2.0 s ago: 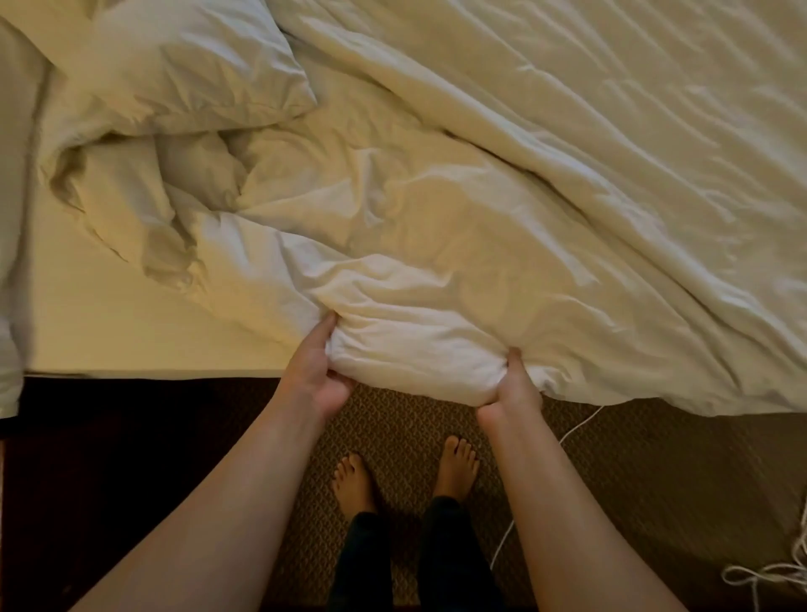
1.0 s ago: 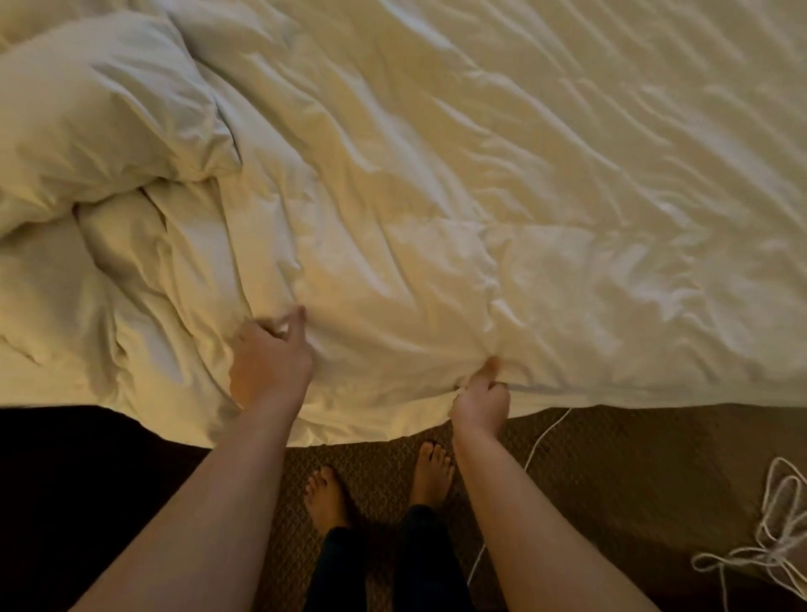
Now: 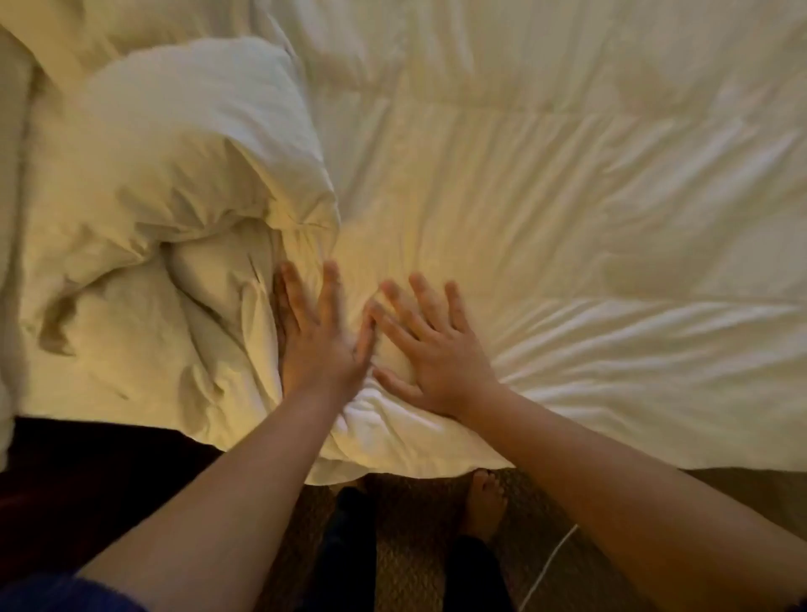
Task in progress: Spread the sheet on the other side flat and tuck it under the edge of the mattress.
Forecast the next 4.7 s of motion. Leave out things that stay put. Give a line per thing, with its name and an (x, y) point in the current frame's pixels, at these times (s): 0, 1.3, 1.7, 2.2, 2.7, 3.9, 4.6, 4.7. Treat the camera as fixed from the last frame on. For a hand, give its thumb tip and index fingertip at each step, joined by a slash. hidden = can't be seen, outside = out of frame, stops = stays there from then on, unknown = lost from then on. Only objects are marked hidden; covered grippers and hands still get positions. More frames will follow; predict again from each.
white duvet: (435, 221) (507, 131) (647, 161) (751, 168) outside outside outside outside
left hand: (374, 316)/(325, 265) (481, 178)/(466, 128) (514, 287)/(487, 247) (745, 236)/(735, 174) outside outside outside outside
right hand: (377, 369)/(379, 303) (492, 174)/(523, 123) (561, 302)/(537, 293) (751, 236)/(793, 189) outside outside outside outside

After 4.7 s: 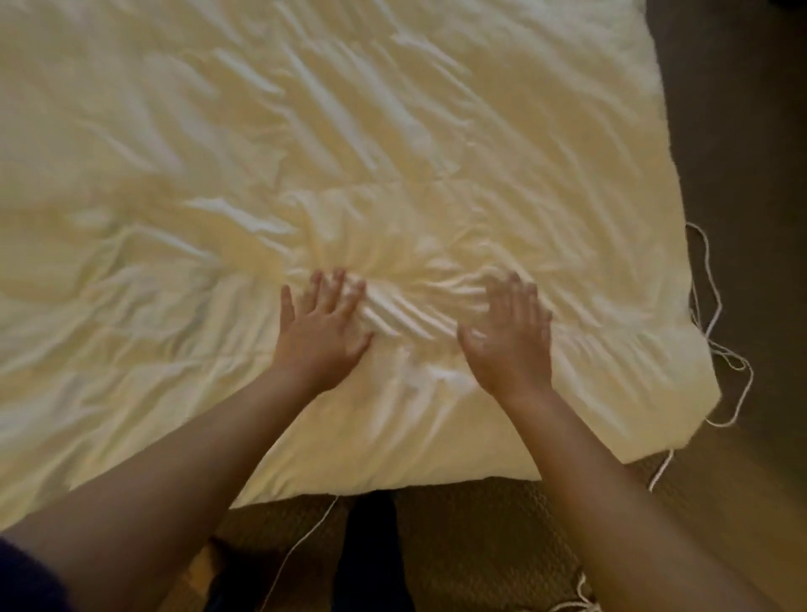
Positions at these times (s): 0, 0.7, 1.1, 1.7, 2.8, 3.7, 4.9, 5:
white duvet: (322, 227) outside outside outside outside outside outside outside
left hand: (372, 326)/(359, 278) outside outside outside outside outside outside outside
right hand: (463, 322)/(494, 276) outside outside outside outside outside outside outside

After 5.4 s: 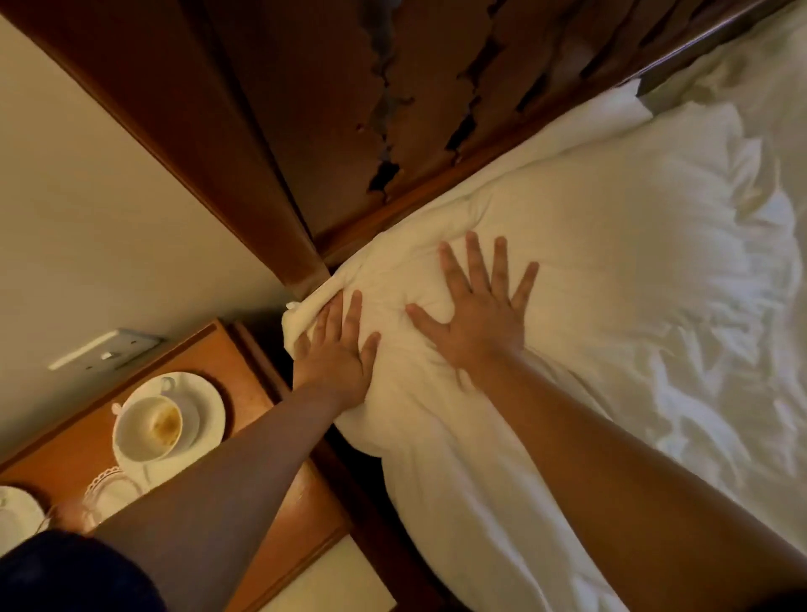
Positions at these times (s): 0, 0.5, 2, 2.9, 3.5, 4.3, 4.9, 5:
white duvet: (605, 341) (613, 389) (703, 322) (639, 256) (586, 309) (520, 377) (554, 335) (563, 322)
left hand: (374, 330)/(350, 294) (369, 353)/(351, 315) (592, 194)/(541, 165) (537, 117)/(550, 90) (494, 221)/(480, 197) (339, 290)/(314, 308) (307, 327)/(304, 325) (301, 322)/(286, 317)
right hand: (415, 302)/(451, 246) (400, 503)/(394, 444) (693, 152)/(687, 99) (613, 84)/(623, 70) (533, 184)/(544, 159) (400, 262)/(425, 241) (332, 377)/(321, 335) (340, 334)/(325, 319)

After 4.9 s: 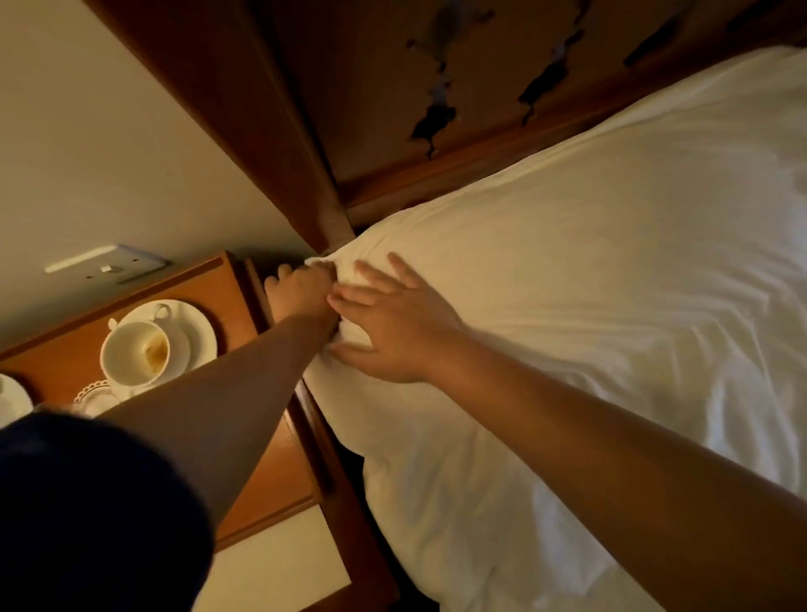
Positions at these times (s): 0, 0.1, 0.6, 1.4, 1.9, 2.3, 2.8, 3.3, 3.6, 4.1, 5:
white duvet: (593, 353) (608, 340) (783, 312) (726, 280) outside (727, 343) (725, 396) outside outside outside outside
left hand: (320, 281)/(318, 278) (313, 275)/(299, 266) (715, 174)/(694, 119) (735, 162)/(652, 141) (703, 164)/(692, 131) (539, 275)/(546, 217) (378, 256)/(369, 238) (599, 390)/(607, 329) (597, 537)/(643, 498) outside/(611, 576) (639, 589)/(693, 572)
right hand: (330, 346)/(329, 294) (343, 303)/(334, 280) (766, 119)/outside (735, 108)/(749, 97) (670, 234)/(703, 192) (719, 208)/(751, 153) (508, 281)/(539, 216) (541, 508)/(593, 470) (623, 536)/(698, 519) outside/(549, 605) outside

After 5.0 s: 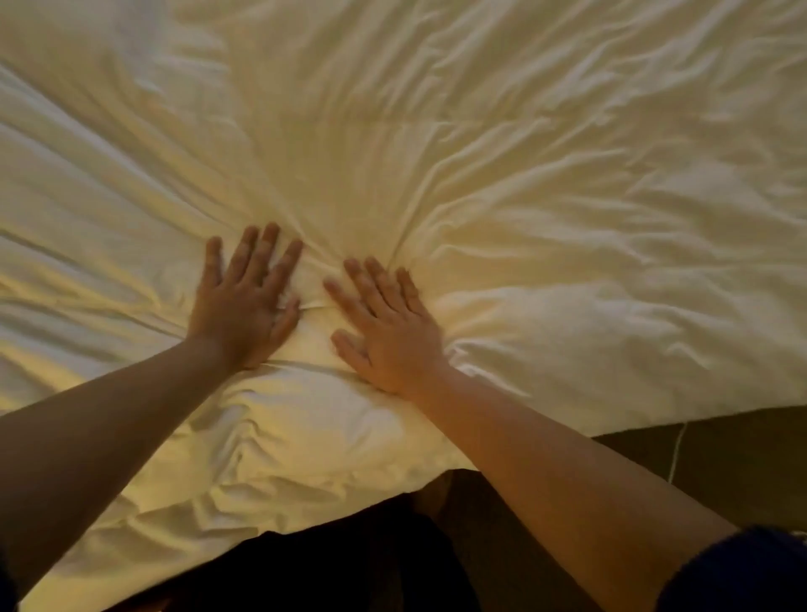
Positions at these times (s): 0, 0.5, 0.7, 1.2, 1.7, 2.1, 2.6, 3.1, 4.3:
white duvet: (416, 215) (421, 244) (406, 252) (313, 307) (312, 305) (322, 327) (264, 315) (151, 292) outside
left hand: (294, 302)/(293, 243) (335, 297)/(297, 249) (364, 352)/(332, 298) (233, 472)/(187, 423) (215, 505)/(238, 488) (269, 488)/(269, 496) (258, 485)/(262, 501) (77, 561)/(73, 529) outside
right hand: (342, 335)/(337, 280) (494, 296)/(530, 252) (373, 357)/(376, 301) (481, 384)/(499, 335) (433, 457)/(406, 453) (438, 460)/(448, 455) (340, 505)/(352, 510) (83, 563)/(129, 541) outside

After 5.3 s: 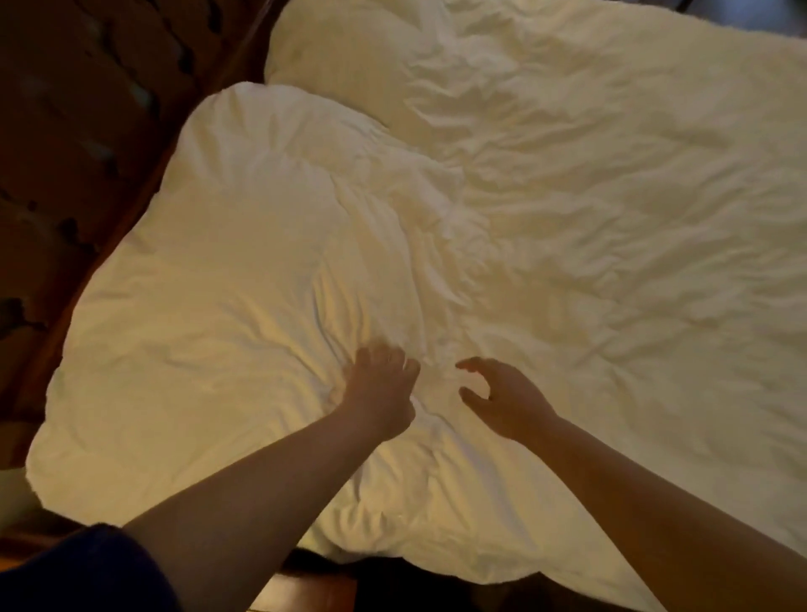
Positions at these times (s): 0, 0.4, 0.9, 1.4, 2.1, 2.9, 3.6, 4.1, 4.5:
white duvet: (492, 290) (485, 286) (511, 204) (425, 168) (399, 207) (474, 243) (506, 314) (579, 357) (596, 390)
left hand: (414, 396)/(411, 359) (408, 384)/(400, 340) (406, 202)/(389, 174) (299, 128)/(257, 114) (272, 142)/(242, 136) (425, 305)/(428, 275) (475, 357)/(468, 316) (549, 416)/(531, 374) (572, 525)/(580, 469)
right hand: (460, 388)/(459, 363) (459, 392)/(458, 356) (501, 279)/(499, 241) (339, 170)/(343, 139) (327, 144)/(342, 136) (474, 352)/(476, 316) (512, 367)/(528, 328) (564, 455)/(566, 413) (718, 485)/(750, 453)

